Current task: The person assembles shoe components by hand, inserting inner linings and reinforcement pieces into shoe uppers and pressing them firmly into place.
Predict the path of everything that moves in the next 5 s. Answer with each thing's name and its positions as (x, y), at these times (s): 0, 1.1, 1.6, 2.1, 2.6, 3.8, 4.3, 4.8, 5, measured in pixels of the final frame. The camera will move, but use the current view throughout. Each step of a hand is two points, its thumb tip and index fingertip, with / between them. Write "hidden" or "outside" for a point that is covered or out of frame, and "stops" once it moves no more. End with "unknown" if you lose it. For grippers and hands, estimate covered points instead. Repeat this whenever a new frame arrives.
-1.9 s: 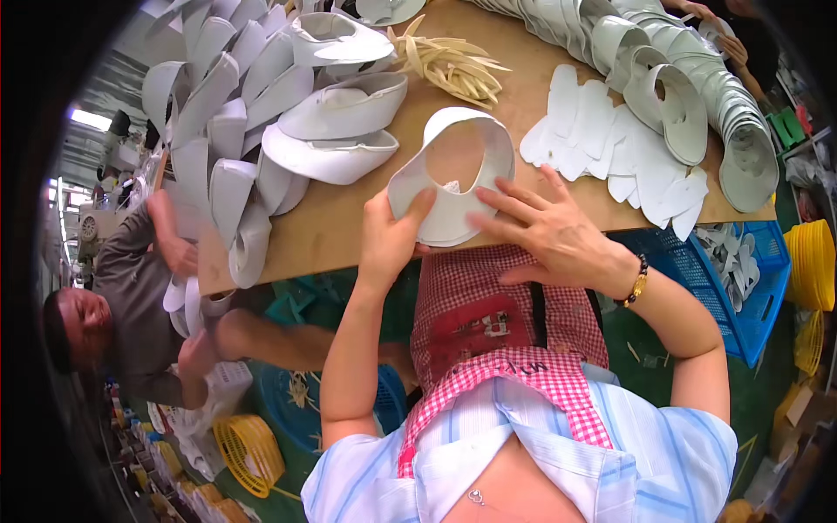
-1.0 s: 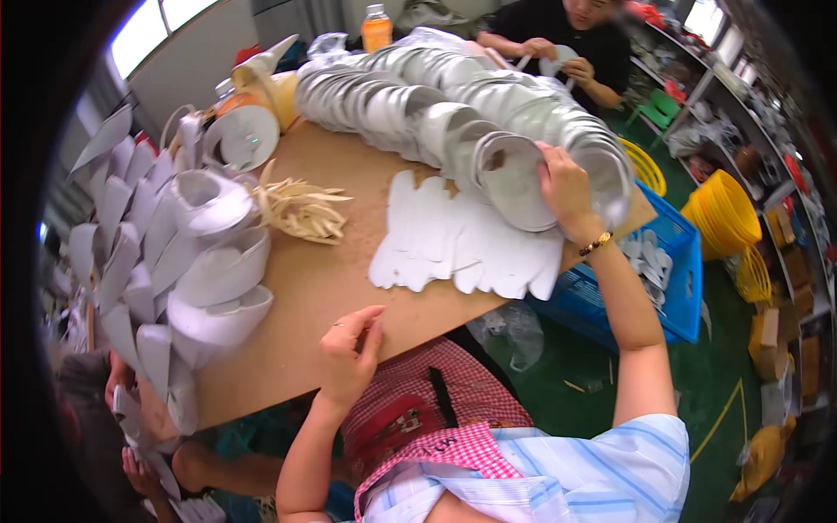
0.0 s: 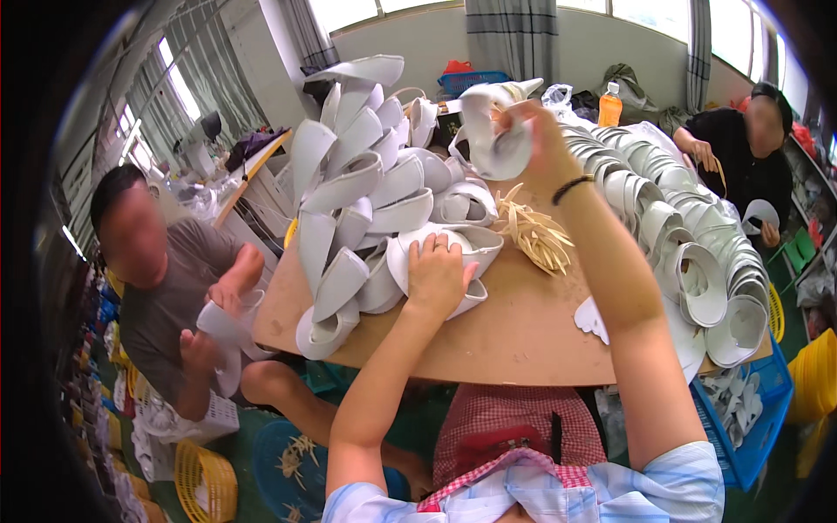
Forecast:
white shoe upper: (494, 131) (539, 342) (558, 350) (542, 345) (527, 358) (518, 369) (517, 379) (523, 357) (509, 339)
left hand: (472, 268)/(453, 248) (518, 371)/(519, 350) (525, 332)/(533, 312) (517, 370)/(514, 349) (507, 395)/(522, 356) (524, 393)/(531, 383) (528, 405)/(532, 387) (492, 337)/(516, 333) (518, 373)/(507, 326)
right hand: (514, 109)/(500, 114) (579, 323)/(576, 288) (581, 307)/(583, 264) (541, 374)/(521, 379) (592, 378)/(589, 377) (561, 399)/(560, 378) (568, 376)/(562, 394) (561, 394)/(558, 391) (556, 353)/(555, 353)

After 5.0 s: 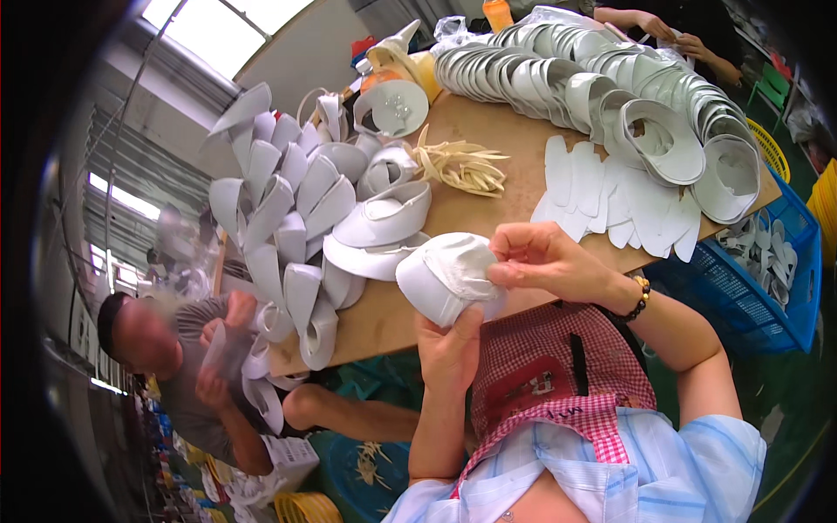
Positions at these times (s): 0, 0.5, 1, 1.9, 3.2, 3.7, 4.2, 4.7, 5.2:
white shoe upper: (451, 277) (469, 268) (434, 260) (484, 245) (471, 231) (470, 230) (468, 234) (496, 268) (519, 288)
flat white reinforcement piece: (557, 170) (557, 170) (566, 161) (580, 148) (500, 205) (497, 209) (484, 206) (533, 264) (553, 311)
left hand: (469, 309)/(448, 265) (442, 300)/(445, 254) (425, 281)/(413, 249) (525, 268)/(513, 245) (521, 262)/(527, 208) (520, 270)/(519, 222) (514, 251)/(519, 223) (534, 320)/(542, 296) (532, 357)/(550, 334)
right hand: (494, 275)/(497, 274) (489, 225)/(488, 231) (520, 164)/(520, 166) (591, 157)/(596, 163) (525, 206)/(527, 171) (523, 218)/(536, 195) (519, 226)/(533, 217) (537, 257)/(534, 240) (562, 291)/(529, 220)

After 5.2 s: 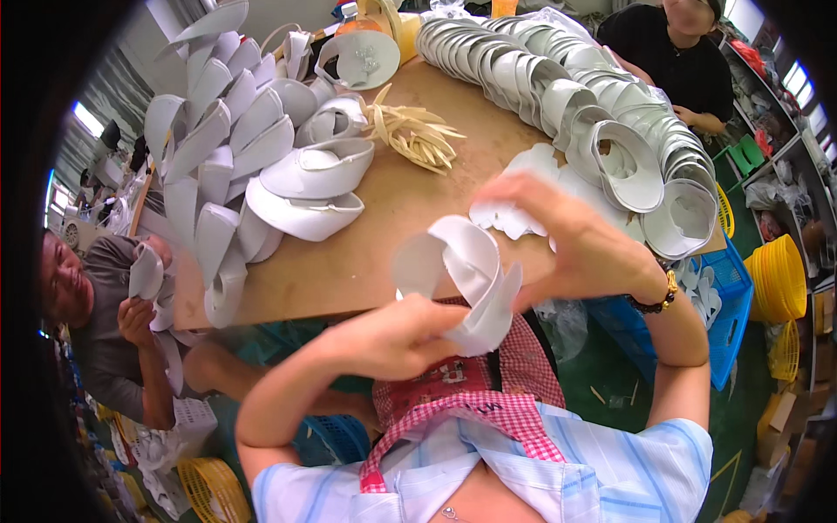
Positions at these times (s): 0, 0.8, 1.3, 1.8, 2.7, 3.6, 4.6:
white shoe upper: (455, 277) (459, 277) (450, 241) (456, 266) (431, 217) (458, 258) (429, 284)
flat white reinforcement piece: (492, 310) (460, 306) hidden hidden hidden hidden hidden
left hand: (455, 352)/(477, 331) (454, 323)/(455, 320) (416, 296)/(433, 275) (463, 277)/(440, 257) (389, 194)/(391, 155) (420, 304)/(430, 284) (419, 329)/(428, 298)
right hand: (502, 290)/(487, 209) (484, 325)/(487, 311) (482, 234)/(480, 235) (518, 273)/(477, 265) (469, 193)/(457, 149) (502, 229)/(488, 192) (458, 282)/(453, 284)

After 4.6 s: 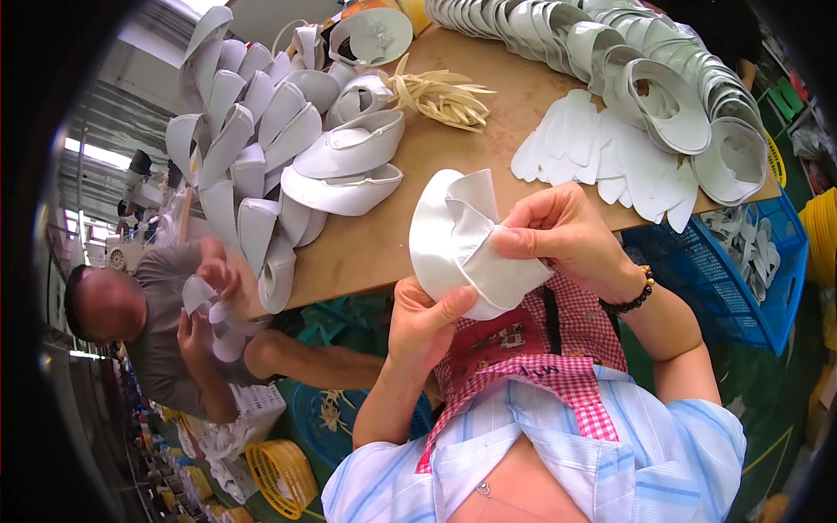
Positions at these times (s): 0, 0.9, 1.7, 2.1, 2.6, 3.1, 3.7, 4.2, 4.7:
white shoe upper: (471, 245) (460, 259) (447, 251) (437, 229) (431, 209) (479, 211) (509, 206) (475, 188) (454, 189)
left hand: (465, 293)/(472, 260) (433, 288)/(450, 246) (426, 284)/(422, 231) (409, 262)/(412, 212) (471, 273)/(469, 244) (472, 287)/(472, 257) (483, 285)/(483, 259) (469, 268)/(470, 254) (419, 168)/(416, 163)
right hand: (500, 240)/(496, 243) (490, 257)/(487, 260) (462, 208)/(453, 206) (474, 231)/(466, 238) (551, 249)/(541, 232) (531, 265)/(518, 235) (542, 261)/(521, 227) (542, 188)/(511, 166) (420, 81)/(416, 67)

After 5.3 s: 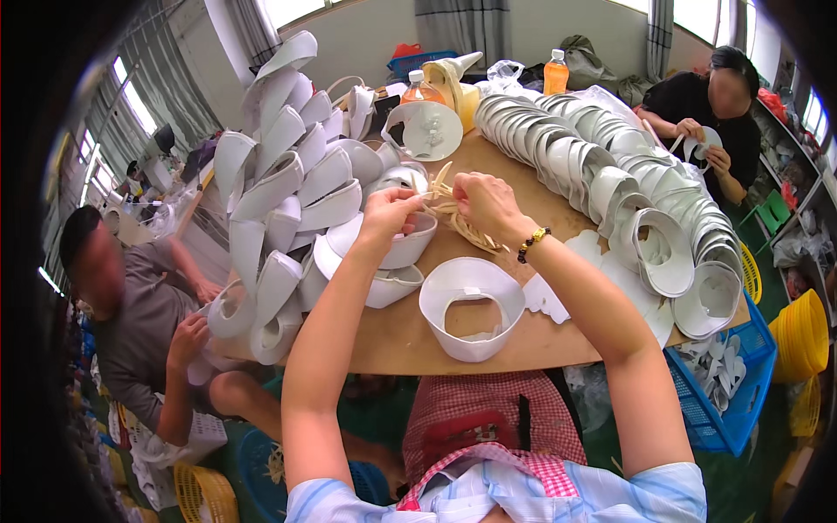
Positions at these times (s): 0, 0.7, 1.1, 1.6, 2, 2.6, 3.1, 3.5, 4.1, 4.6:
white shoe upper: (471, 307) (471, 307) (479, 320) (503, 355) (508, 358) (515, 354) (496, 358) (489, 360) (493, 362) (516, 316)
thin beige strip: (441, 199) (467, 231) (494, 343) (494, 376) (493, 374) (503, 369) (481, 375) (476, 381) hidden hidden
left hand: (422, 200)/(420, 201) (449, 279)/(437, 252) (476, 392)/(478, 380) (479, 403)/(485, 381) (479, 398)/(485, 374) (479, 397)/(489, 375) (479, 395)/(480, 378) (476, 410)/(477, 393) (479, 410)/(480, 391) (498, 378)/(505, 356)
right hand: (462, 201)/(460, 196) (472, 212)/(470, 229) (505, 340)/(496, 334) (513, 378)/(508, 364) (513, 372)/(515, 363) (513, 370)/(519, 358) (507, 386)/(501, 365) (503, 383)/(504, 375) (505, 399)/(497, 384) (545, 314)/(537, 301)

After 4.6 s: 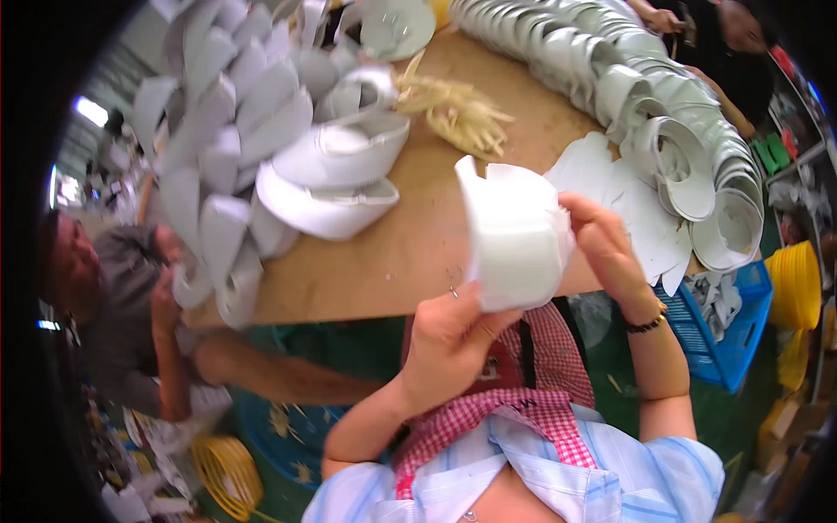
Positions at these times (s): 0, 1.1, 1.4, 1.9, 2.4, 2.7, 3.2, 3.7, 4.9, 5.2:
white shoe upper: (515, 235) (445, 234) (440, 232) (448, 250) (452, 270) (460, 279) (456, 282) (455, 273) (459, 284) (458, 288)
left hand: (499, 318)/(507, 288) (432, 273)/(423, 233) (432, 281)/(427, 239) (439, 325)/(430, 267) (455, 353)/(441, 288) (469, 355)/(457, 306) (465, 352)/(455, 311) (463, 369)/(452, 321) (449, 358)/(444, 305) (449, 359)/(441, 307)
right hand: (558, 237)/(545, 219) (452, 231)/(452, 226) (466, 271)/(472, 246) (483, 315)/(494, 299) (509, 337)/(510, 326) (482, 319)/(478, 301) (491, 340)/(495, 311) (498, 361)/(505, 342) (482, 330)/(476, 308) (480, 348)/(481, 313)

